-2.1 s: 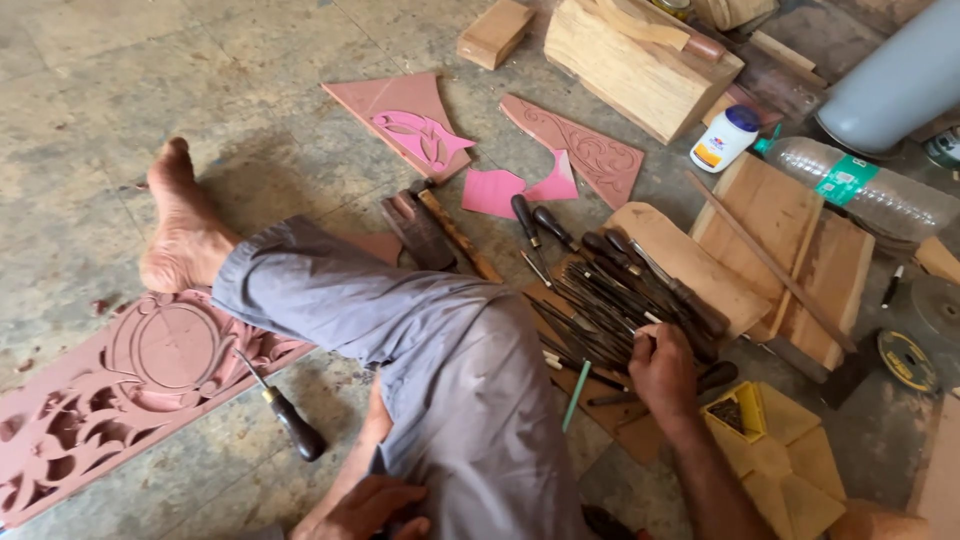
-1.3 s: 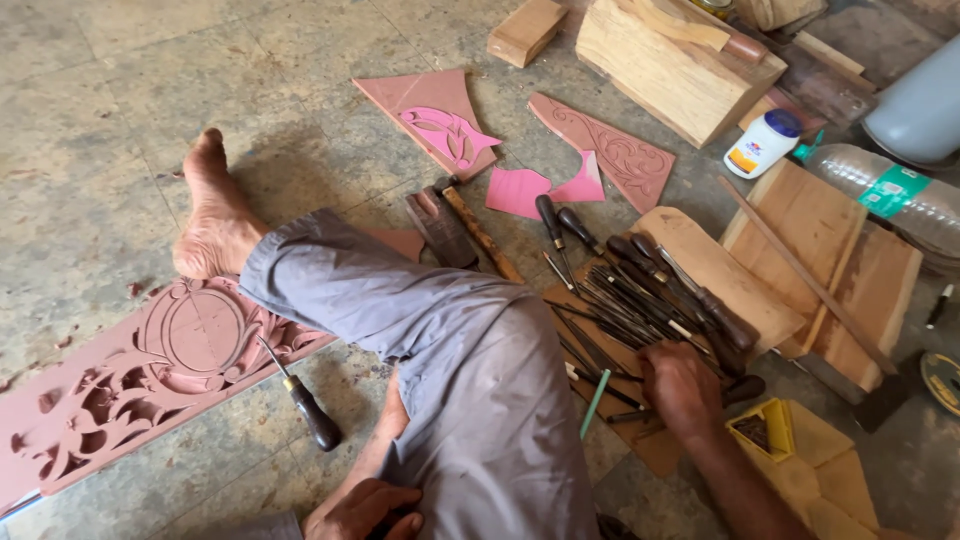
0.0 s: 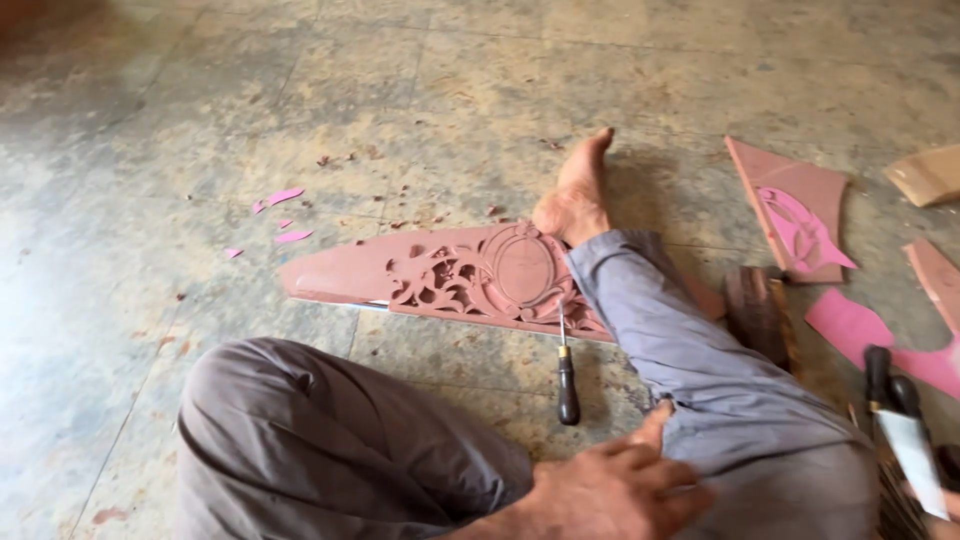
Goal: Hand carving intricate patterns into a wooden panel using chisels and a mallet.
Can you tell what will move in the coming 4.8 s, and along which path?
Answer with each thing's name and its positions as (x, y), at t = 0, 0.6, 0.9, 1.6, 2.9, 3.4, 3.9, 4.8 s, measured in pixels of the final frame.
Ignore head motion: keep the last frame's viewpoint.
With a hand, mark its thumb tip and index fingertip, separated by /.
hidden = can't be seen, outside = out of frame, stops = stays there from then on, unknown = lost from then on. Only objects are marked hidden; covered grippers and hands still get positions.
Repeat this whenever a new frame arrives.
dark wooden mallet: (754, 312) (754, 312) (754, 312) (585, 242) (548, 215) (545, 206) (547, 227) (527, 218)
thin steel carving chisel: hidden (484, 283) (487, 277) (461, 237) (452, 237) (466, 241) (463, 263) (455, 248)
left hand: (662, 525)/(697, 489) (487, 325)/(496, 326) (480, 294)/(487, 299) (465, 261)/(463, 257) (461, 266)/(462, 261) (468, 261)/(466, 256) (465, 273)/(472, 273) (465, 267)/(466, 266)

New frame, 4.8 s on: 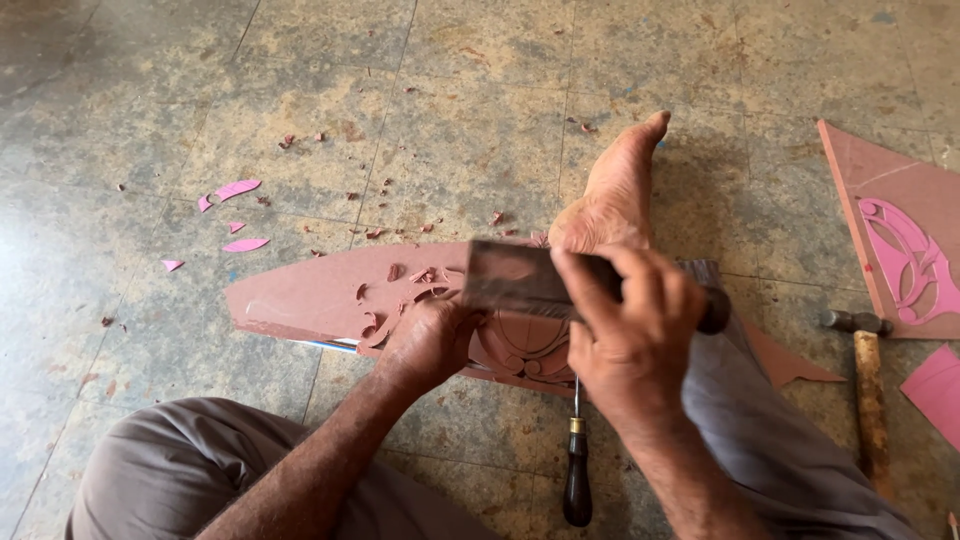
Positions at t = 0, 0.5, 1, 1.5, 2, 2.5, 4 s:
dark wooden mallet: (562, 282) (585, 281) (597, 265) (565, 275) (604, 271) (571, 284) (769, 325)
right hand: (568, 306)/(577, 251) (598, 319)/(606, 254) (603, 294)/(633, 237) (576, 301)/(586, 250) (609, 295)/(632, 245) (589, 302)/(597, 256) (777, 375)/(803, 329)

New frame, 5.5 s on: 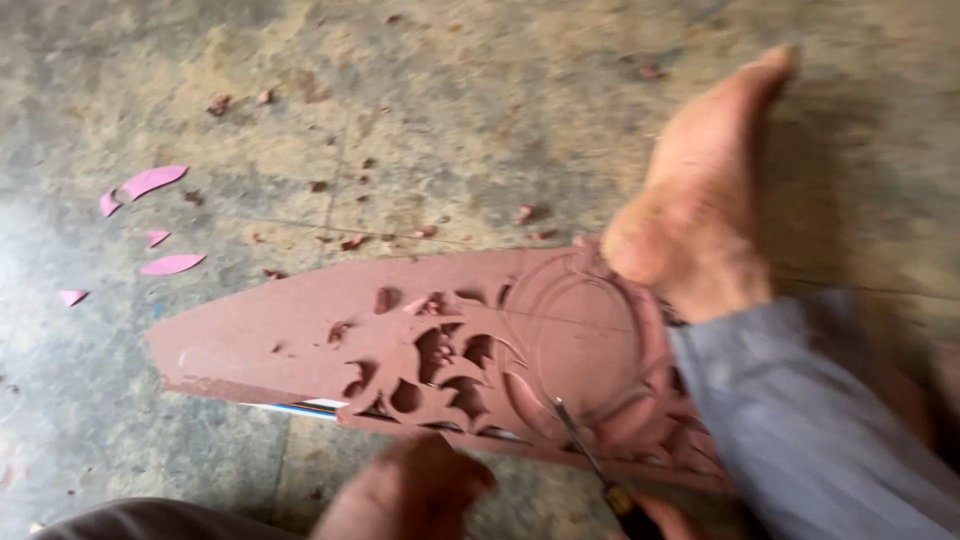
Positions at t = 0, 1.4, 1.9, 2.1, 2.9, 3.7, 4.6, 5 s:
black-handled gouge with brass ferrule: (615, 495) (545, 468) stops
right hand: (734, 102)/(699, 95) outside outside outside outside outside outside outside

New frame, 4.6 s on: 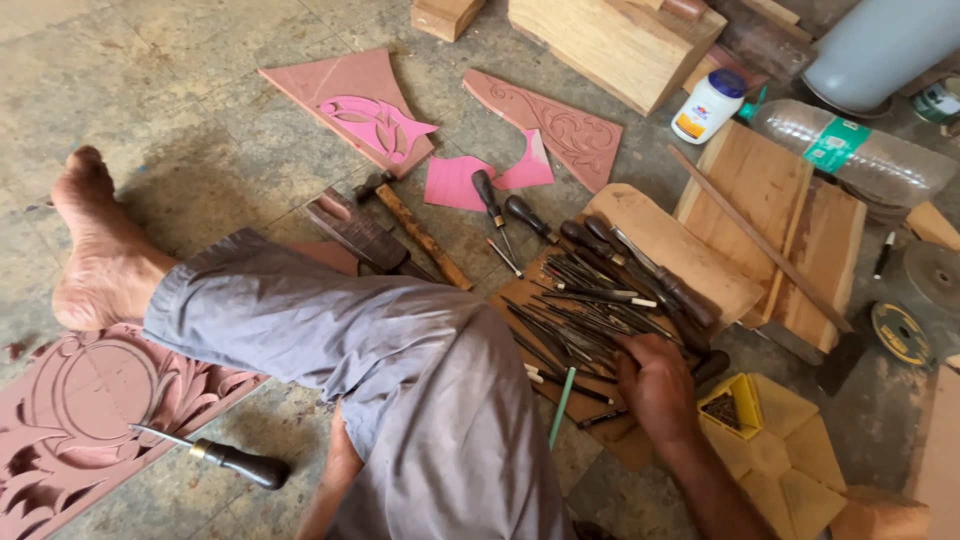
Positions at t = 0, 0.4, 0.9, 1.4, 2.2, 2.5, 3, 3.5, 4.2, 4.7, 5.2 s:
dark wooden mallet: (360, 233) (360, 233) (360, 233) (360, 233) (360, 233) (360, 233) (360, 233) (360, 233) (360, 233) (360, 233) (384, 238)
wide flat steel chisel: hidden hidden hidden hidden hidden hidden hidden hidden (597, 272) (170, 504) outside
left hand: (342, 392)/(374, 384) (349, 387)/(374, 374) (347, 387)/(374, 375) (349, 392)/(359, 371) (344, 395)/(376, 385) (343, 393)/(377, 383) (345, 392)/(376, 382) (344, 392)/(379, 382) (357, 454)/(386, 438) (212, 507)/(243, 500) outside
right hand: (620, 356)/(619, 344) (623, 411)/(625, 405) (606, 370)/(603, 334) (592, 371)/(606, 335) (596, 354)/(587, 332) (611, 308)/(604, 289) (594, 323)/(593, 308) (598, 309)/(591, 294) (624, 302)/(626, 295) (263, 522)/(275, 516) (378, 268)/(412, 226)

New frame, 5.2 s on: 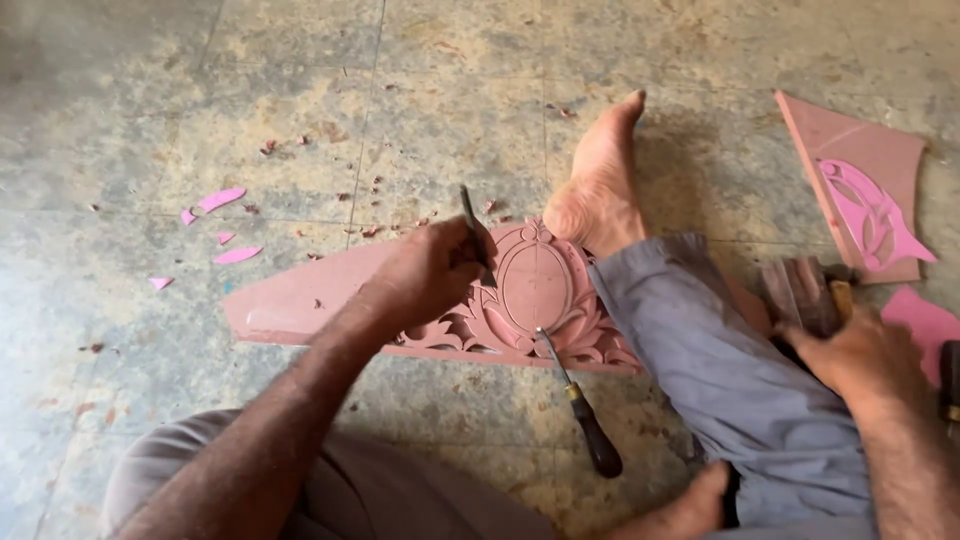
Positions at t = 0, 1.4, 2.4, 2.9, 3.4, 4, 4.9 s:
dark wooden mallet: (801, 300) (579, 259) (768, 274) (788, 278) stops
black-handled gouge with brass ferrule: (581, 405) (581, 405) (581, 405) (584, 383) (543, 363) stops
wide flat steel chisel: (477, 237) (505, 289) (507, 282) (392, 256) hidden hidden hidden
left hand: (477, 268)/(485, 258) (488, 298)/(500, 291) (490, 324)/(490, 319) (398, 286)/(392, 276) (629, 396)/(652, 405) (590, 401)/(583, 400) (563, 451)/(561, 443)
right hand: (778, 324)/(840, 309) (590, 287)/(596, 212) (763, 296)/(803, 281) (571, 409)/(586, 366) outside outside outside

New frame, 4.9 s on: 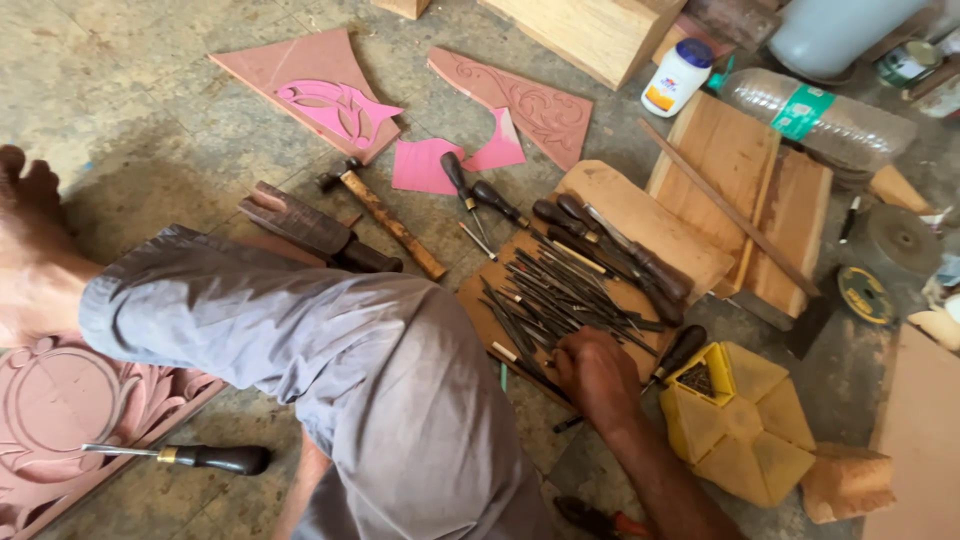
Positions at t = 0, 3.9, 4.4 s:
slender steel carving chisel: hidden (545, 294) outside
right hand: (561, 356)/(561, 352) (544, 289)/(540, 283) (278, 532)/(249, 451)

